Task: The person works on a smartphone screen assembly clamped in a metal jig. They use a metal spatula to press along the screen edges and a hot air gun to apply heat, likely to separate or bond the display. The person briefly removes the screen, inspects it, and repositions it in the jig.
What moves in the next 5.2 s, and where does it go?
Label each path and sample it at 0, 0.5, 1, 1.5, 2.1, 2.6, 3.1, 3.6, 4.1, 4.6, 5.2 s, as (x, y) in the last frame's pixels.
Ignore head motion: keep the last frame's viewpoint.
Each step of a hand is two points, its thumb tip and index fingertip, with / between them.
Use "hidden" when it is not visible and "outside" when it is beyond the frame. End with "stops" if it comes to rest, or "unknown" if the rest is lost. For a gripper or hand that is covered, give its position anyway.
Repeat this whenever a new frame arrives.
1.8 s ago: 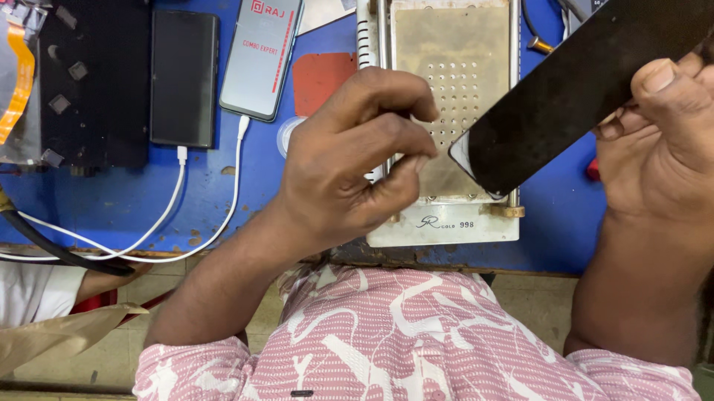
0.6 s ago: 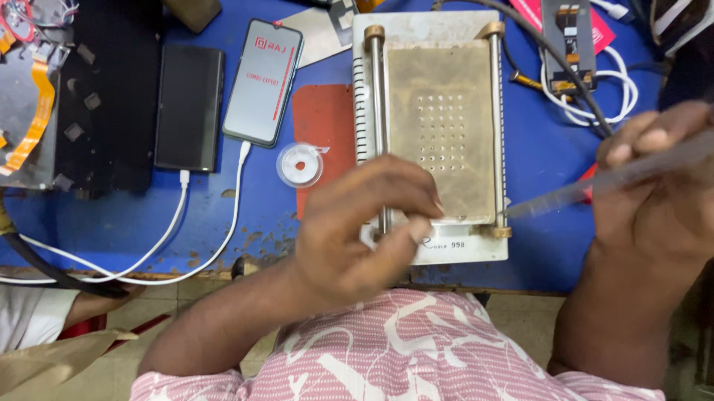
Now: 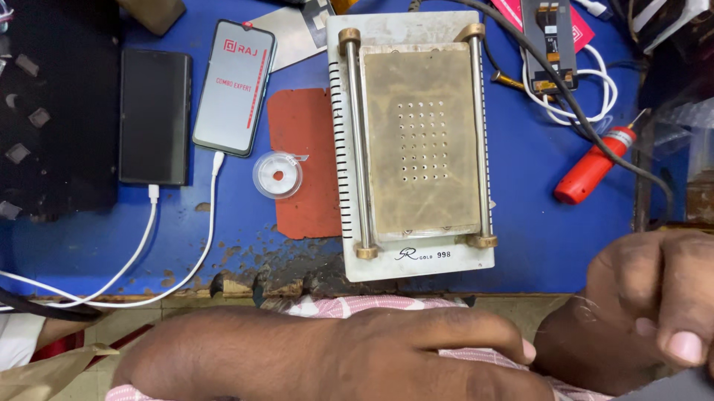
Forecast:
black smartphone display panel with orange flex cable: (683, 390) (650, 373) (641, 369) (641, 357) (563, 206) (515, 112) (514, 105) (523, 110) (434, 137) (424, 138) (427, 138)
left hand: outside/(519, 392) outside/(493, 392) outside/(490, 391) (510, 395)/(572, 387) (515, 400)/(568, 366) (311, 255)/(312, 254) (231, 181)/(253, 145) (388, 162)/(386, 128) (383, 164)/(379, 128) (383, 164)/(380, 128) (413, 170)/(411, 118)
right hand: (708, 357)/(693, 359) (699, 337)/(685, 339) (696, 330)/(685, 332) (680, 293)/(669, 306) (604, 185)/(618, 196) (547, 174)/(573, 167) (531, 170)/(568, 149) (535, 189)/(569, 165) (454, 219)/(470, 186) (443, 221)/(447, 192) (446, 220)/(444, 192)

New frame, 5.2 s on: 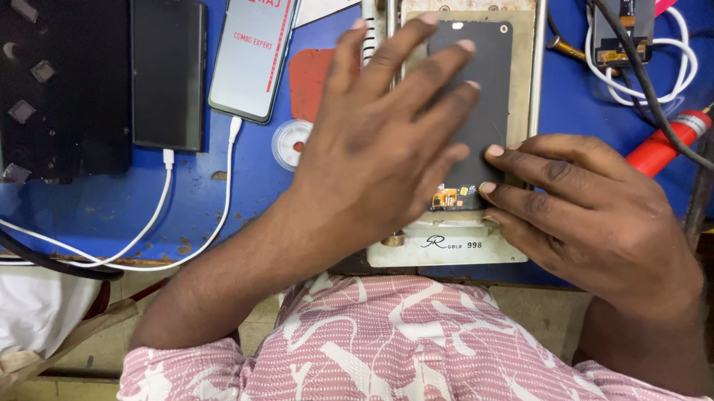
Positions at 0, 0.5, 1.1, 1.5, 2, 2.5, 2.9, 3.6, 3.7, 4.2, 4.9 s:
small clear plastic spool of cutting wire: (296, 146) (296, 146) (296, 146) (296, 146) (302, 150) (319, 199) (579, 211) (401, 60) (397, 59) (527, 154) (364, 55)
left hand: (452, 153)/(457, 93) (460, 166)/(467, 81) (460, 166)/(469, 85) (285, 120)/(271, 86) (316, 177)/(310, 125) (342, 208)/(344, 171) (545, 260)/(604, 221) (433, 80)/(415, 17) (432, 75)/(414, 16) (493, 215)/(539, 139) (376, 81)/(367, 20)
right hand: (485, 212)/(487, 182) (658, 196)/(660, 185) (652, 219)/(658, 211) (637, 232)/(648, 230) unknown

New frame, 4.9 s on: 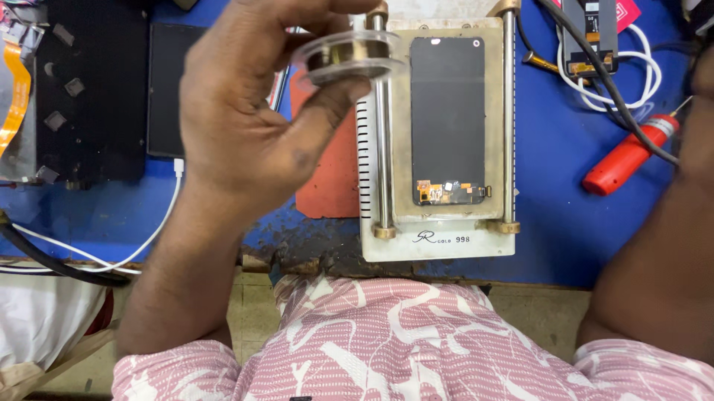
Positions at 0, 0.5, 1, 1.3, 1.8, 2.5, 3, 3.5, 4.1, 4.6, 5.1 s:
small clear plastic spool of cutting wire: (349, 57) (322, 22) (338, 41) (347, 50) (341, 47) (340, 50) (342, 56) (341, 52) (341, 55) (343, 58) (348, 71)
left hand: (362, 80)/(350, 25) (334, 50)/(352, 27) (372, 72)/(393, 31) (378, 73)/(388, 28) (352, 77)/(370, 28) (357, 81)/(372, 33) (353, 87)/(366, 45) (357, 82)/(369, 38) (356, 84)/(368, 41) (355, 88)/(366, 46) (367, 86)/(368, 64)
right hand: (651, 84)/(627, 96) (612, 39)/(630, 52) (615, 49)/(631, 53) (599, 42)/(609, 41) (566, 43)/(568, 38) (578, 46)/(568, 39) (575, 47)/(568, 40) (580, 44)/(573, 37) (581, 44)/(574, 38) (576, 46)/(572, 36) (578, 50)/(569, 38)

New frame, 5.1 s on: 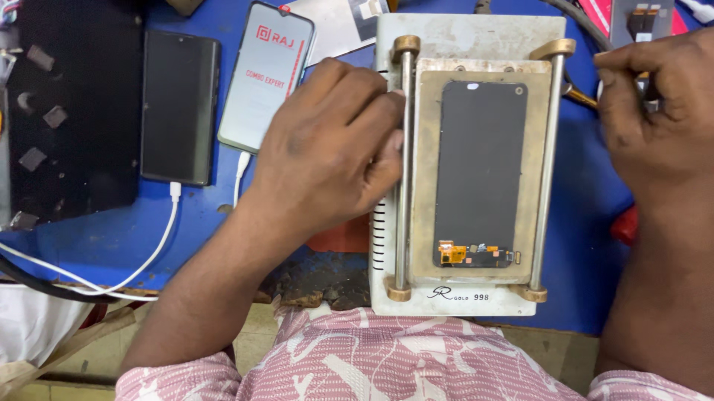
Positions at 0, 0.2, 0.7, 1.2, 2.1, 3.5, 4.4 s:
small clear plastic spool of cutting wire: (368, 119) (370, 126) (376, 142) (301, 141) (293, 128) (251, 127) (264, 127)
left hand: (389, 136)/(391, 114) (382, 143)/(388, 115) (403, 142)/(388, 116) (311, 151)/(322, 124) (288, 138)/(320, 104) (272, 119)/(288, 107) (295, 118)/(313, 108)
right hand: (626, 94)/(618, 81) (618, 95)/(610, 84) (644, 90)/(633, 79) (599, 93)/(589, 87) (615, 104)/(604, 97) (597, 105)/(589, 100) (601, 124)/(604, 120)

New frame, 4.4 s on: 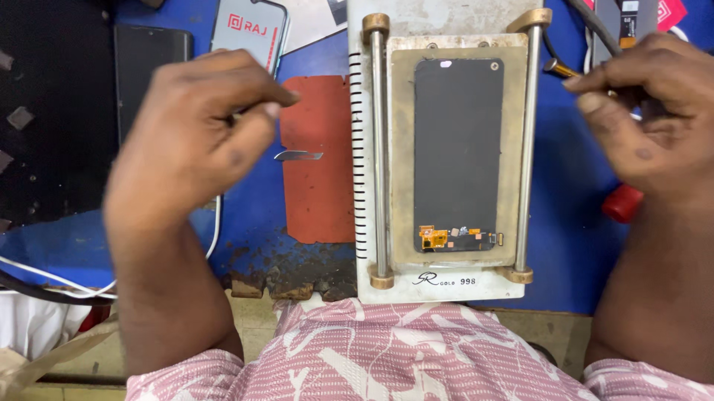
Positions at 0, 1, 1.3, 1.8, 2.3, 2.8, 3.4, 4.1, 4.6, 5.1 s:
small clear plastic spool of cutting wire: (234, 116) (258, 115) (265, 114) (224, 105) (289, 114) (327, 117) (261, 123) (226, 121) (297, 125) hidden
left hand: (266, 106)/(285, 95) (341, 103)/(353, 90) (287, 105)/(312, 93) (242, 102)/(260, 92) (314, 107)/(322, 96) (350, 111)/(353, 89) (283, 115)/(302, 99) (247, 113)/(264, 103) (323, 117)/(340, 97) (311, 118)/(353, 79)
right hand: (587, 99)/(590, 94) (634, 121)/(618, 112) (597, 91)/(593, 91) (559, 89)/(558, 83) (574, 117)/(560, 108) (585, 126)/(564, 122) (578, 85)/(580, 85) (559, 81)/(567, 73) (577, 131)/(566, 118) (606, 89)/(605, 72)

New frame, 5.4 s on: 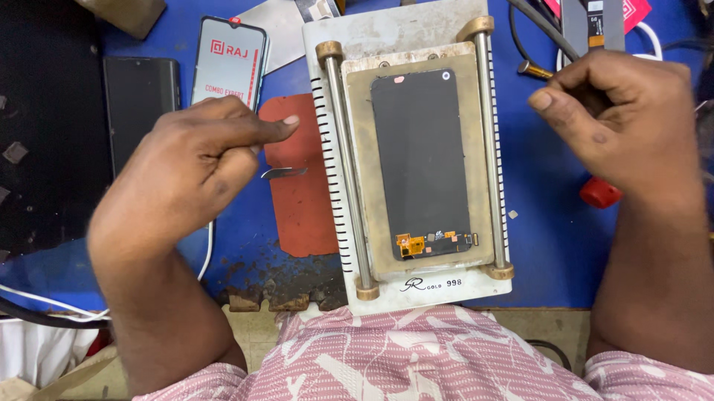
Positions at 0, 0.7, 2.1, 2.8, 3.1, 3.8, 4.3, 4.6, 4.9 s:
small clear plastic spool of cutting wire: hidden hidden (236, 179) (205, 152) (215, 149) (241, 141) (253, 139) stops
left hand: (242, 152)/(284, 126) (240, 129)/(270, 106) (260, 182)/(297, 158) (230, 150)/(263, 136) (233, 130)/(263, 114) (258, 129)/(286, 113) (266, 130)/(299, 107) stops
right hand: (539, 90)/(556, 90) (506, 97)/(554, 120) (518, 77)/(548, 102) (502, 95)/(546, 124) (505, 107)/(560, 126) (511, 120)/(559, 140) (512, 129)/(568, 145) (568, 95)/(574, 106) outside/(690, 78)

